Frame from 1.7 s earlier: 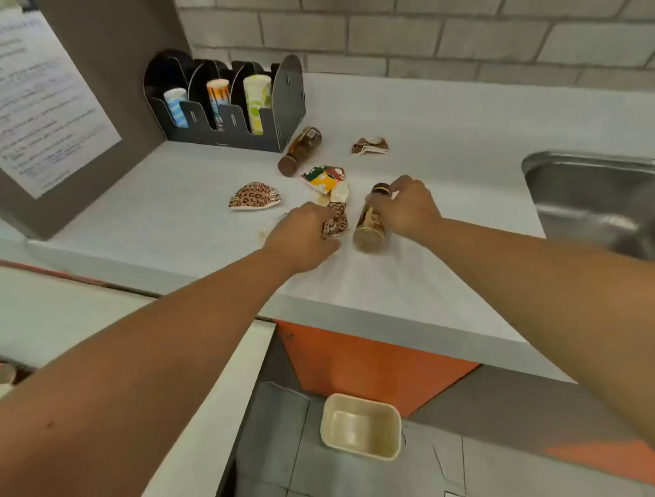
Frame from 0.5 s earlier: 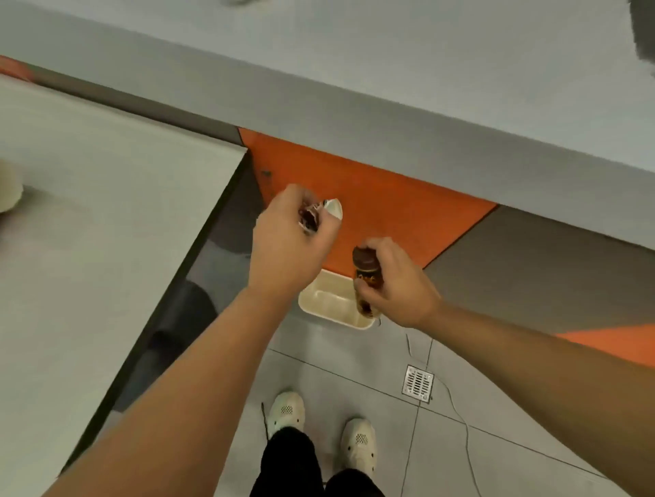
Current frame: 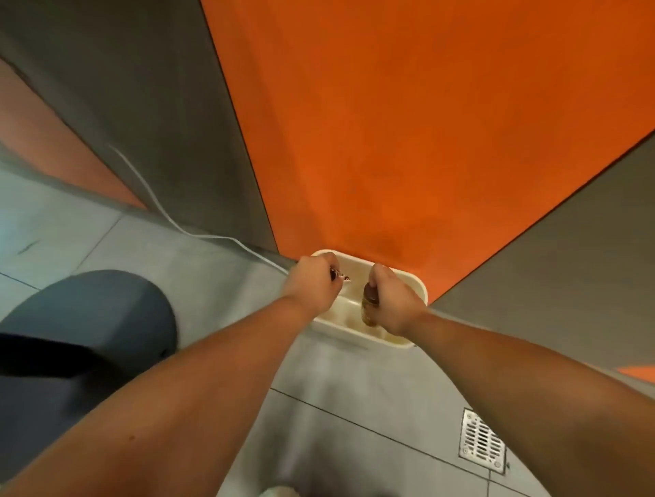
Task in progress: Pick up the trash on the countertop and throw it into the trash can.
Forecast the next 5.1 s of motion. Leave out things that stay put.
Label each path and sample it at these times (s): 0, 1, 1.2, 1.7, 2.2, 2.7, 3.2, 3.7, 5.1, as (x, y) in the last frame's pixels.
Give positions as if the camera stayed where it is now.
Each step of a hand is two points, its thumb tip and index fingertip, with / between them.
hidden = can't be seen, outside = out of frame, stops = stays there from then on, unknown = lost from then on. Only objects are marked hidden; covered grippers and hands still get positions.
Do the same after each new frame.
crushed leopard-print paper cup: (341, 276) (342, 324) stops
small brown bottle: (370, 302) (371, 323) stops
crumpled white tissue: hidden outside outside outside outside hidden (384, 80) (350, 268) (327, 308)
stained crumpled tissue: outside outside outside outside outside outside (469, 157) (376, 296) (349, 302)
left hand: (341, 273)/(336, 269) (374, 120)/(352, 102) unknown
right hand: (371, 303)/(374, 287) (418, 172)/(409, 161) unknown

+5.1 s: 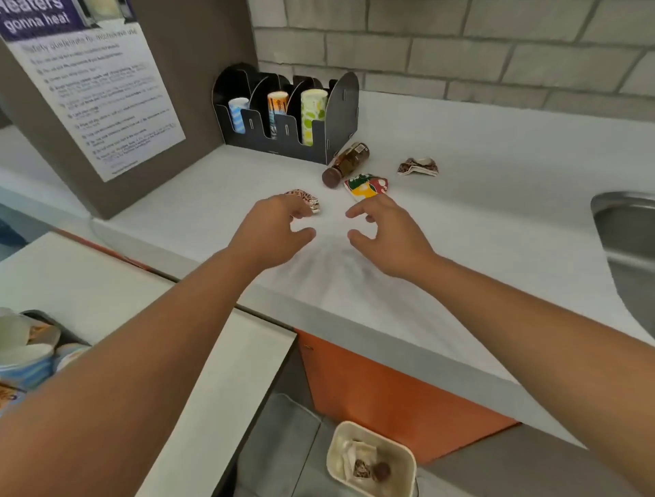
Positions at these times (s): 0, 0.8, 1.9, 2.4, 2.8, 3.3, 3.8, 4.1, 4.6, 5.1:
flattened leopard-print paper cup: (304, 200) (300, 199) (372, 448) (355, 459) (365, 493) (365, 493) hidden hidden hidden hidden
flattened multicolored paper cup: (366, 185) (349, 192) (390, 452) outside stops
small brown bottle: (346, 164) (346, 164) (346, 164) (346, 164) (346, 164) (346, 164) (346, 164) (346, 164) (348, 165) (353, 198)
crumpled leopard-print paper cup: (419, 166) (419, 166) (419, 166) (419, 166) (419, 166) (419, 166) (419, 166) (419, 166) (400, 185) (406, 240)
left hand: (316, 228)/(310, 209) (292, 206)/(290, 200) (371, 432)/(362, 431) (359, 455)/(357, 445) (362, 443)/(361, 428) (400, 334)/(394, 299) (361, 183)/(350, 155) (353, 177)/(340, 152) (343, 175)/(338, 156) (365, 178)/(353, 152)
right hand: (348, 230)/(346, 211) (351, 198)/(355, 185) (394, 454)/(392, 446) (378, 468)/(375, 451) (383, 452)/(379, 440) (402, 359)/(397, 335) (385, 195)/(387, 177) (391, 186)/(396, 154) (395, 178)/(396, 173) (406, 218)/(405, 217)

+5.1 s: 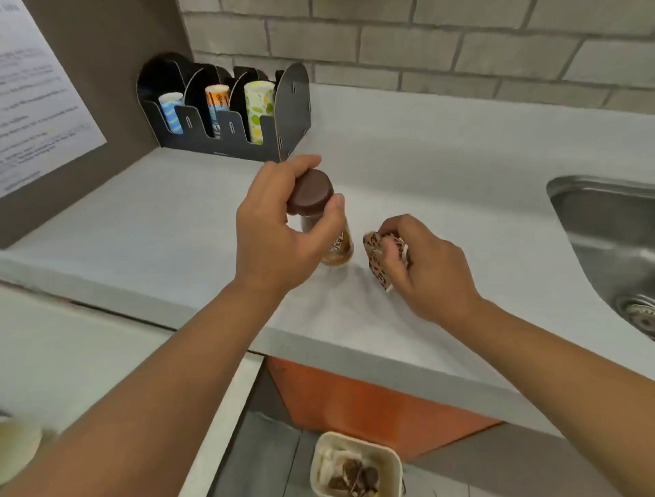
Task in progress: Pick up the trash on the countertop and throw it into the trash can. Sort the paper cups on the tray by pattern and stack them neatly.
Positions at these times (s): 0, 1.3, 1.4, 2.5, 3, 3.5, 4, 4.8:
small brown bottle: (321, 217) (355, 484) (357, 496) outside hidden hidden hidden hidden
crumpled leopard-print paper cup: (383, 256) outside outside outside hidden hidden hidden hidden
left hand: (335, 195)/(317, 162) (365, 492)/(357, 467) (365, 490)/(358, 461) outside outside outside outside outside
right hand: (386, 236)/(383, 233) outside/(376, 485) outside/(376, 486) outside outside outside outside outside

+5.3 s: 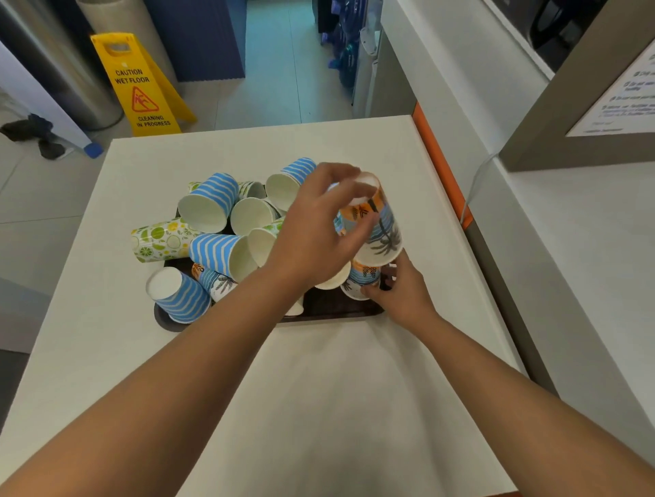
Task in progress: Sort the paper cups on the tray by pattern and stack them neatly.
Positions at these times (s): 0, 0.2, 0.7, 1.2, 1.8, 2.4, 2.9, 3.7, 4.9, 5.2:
palm-print paper cup: (370, 220) (365, 255) (366, 275) (366, 275) (366, 275) (366, 275) (366, 275) (366, 275) hidden hidden
palm-print paper cup: (362, 279) (360, 293) (361, 303) (361, 303) (361, 303) (361, 303) (361, 303) (361, 303) hidden hidden
palm-print paper cup: (355, 184) (355, 184) (355, 184) (355, 184) (353, 184) (360, 179) (372, 175) (378, 162) (368, 272) (367, 270)
palm-print paper cup: hidden hidden hidden hidden hidden (284, 173) (284, 173) (284, 173) (298, 181) (297, 178)
blue wavy-striped paper cup: (346, 195) (346, 195) (346, 195) (346, 195) (347, 200) (356, 207) (356, 202) (361, 213) stops
left hand: (371, 214)/(368, 193) (371, 246)/(372, 216) (380, 233)/(370, 210) (322, 192)/(323, 194) (342, 182)/(328, 172) (354, 197)/(342, 191) (353, 200)/(341, 192) (349, 206)/(351, 198) (291, 191)/(280, 190) (296, 195)/(281, 191)
right hand: (360, 287)/(377, 247) (370, 293)/(381, 258) (399, 231)/(396, 215) (363, 178)/(375, 174) (353, 192)/(366, 190) (366, 190)/(377, 185) (361, 184)/(383, 178) (375, 165)/(393, 142) (346, 269)/(355, 215) (351, 195)/(357, 195)

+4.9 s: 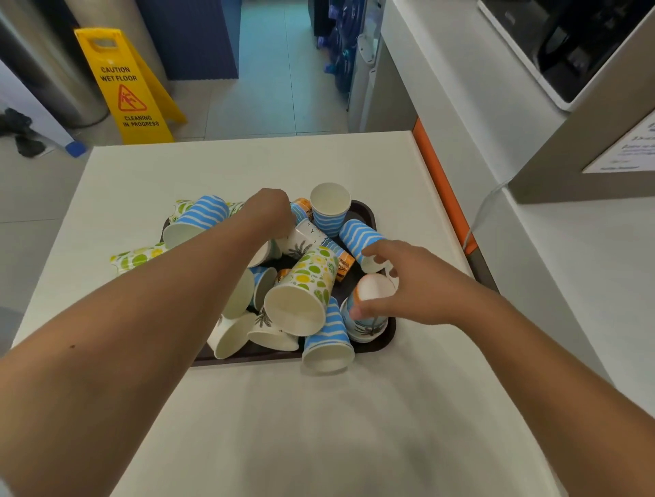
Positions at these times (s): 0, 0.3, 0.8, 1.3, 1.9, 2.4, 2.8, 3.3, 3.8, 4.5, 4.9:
palm-print paper cup: (297, 212) (296, 209) (290, 196) (281, 172) (280, 155) (331, 189) (373, 232) (380, 292) (362, 302) stops
palm-print paper cup: (319, 247) (319, 247) (303, 224) (297, 225) (322, 202) (417, 317) (379, 338) hidden hidden hidden hidden
palm-print paper cup: (231, 332) (231, 332) (231, 332) (231, 332) (231, 332) (231, 332) (231, 332) (231, 332) (221, 323) (210, 313) (216, 311)
palm-print paper cup: (273, 328) (273, 328) (273, 328) (273, 328) (273, 328) (273, 328) (273, 328) (273, 328) (273, 328) (270, 311) (274, 314)
left hand: (288, 214)/(275, 213) (292, 219)/(276, 213) (293, 211)/(272, 187) (292, 199)/(272, 161) (294, 186)/(268, 145) (345, 217)/(312, 165) (384, 260)/(351, 210) (384, 320)/(371, 267) (259, 308)/(251, 308) (222, 306)/(208, 332) (221, 308)/(215, 331)
right hand: (349, 315)/(358, 249) (354, 228)/(360, 226) (320, 241)/(346, 242) (317, 253)/(333, 238) (344, 229)/(360, 189) (403, 265)/(415, 206) (365, 320)/(385, 266) (382, 310)/(401, 246) (341, 280)/(347, 243) (249, 309)/(282, 278) (254, 304)/(298, 280)

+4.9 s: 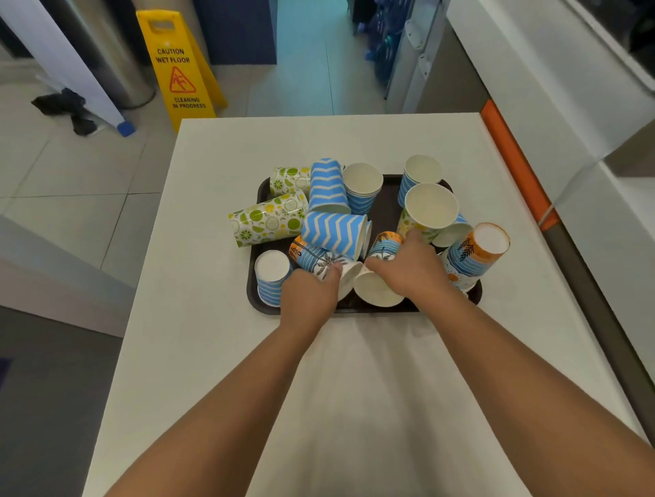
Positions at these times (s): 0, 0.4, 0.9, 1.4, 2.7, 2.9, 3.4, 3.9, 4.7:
palm-print paper cup: (325, 264) (313, 257) (367, 180) (533, 157) (506, 251) stops
palm-print paper cup: (381, 270) (390, 262) (498, 163) (496, 250) hidden hidden hidden hidden hidden
blue wavy-striped paper cup: (441, 294) (441, 294) (441, 294) (441, 294) (441, 294) (441, 294) (431, 279) (427, 273) (409, 293)
blue wavy-striped paper cup: (453, 232) (453, 232) (453, 232) (453, 232) (453, 232) (457, 212) (461, 205) (519, 158) (414, 273)
left hand: (336, 260)/(322, 283) (321, 250)/(314, 280) (380, 208)/(329, 196) (523, 214)/(487, 165) (412, 234)/(397, 249) (422, 250)/(383, 272) (435, 272)/(388, 262) (436, 284)/(404, 248) (368, 243)/(345, 239)
right hand: (367, 258)/(402, 240) (380, 250)/(411, 235) (493, 188)/(545, 158) (483, 269)/(523, 221) (485, 202)/(485, 197) (455, 206)/(464, 204) (450, 205)/(464, 209) (509, 155)/(531, 132) (416, 293)/(410, 251)

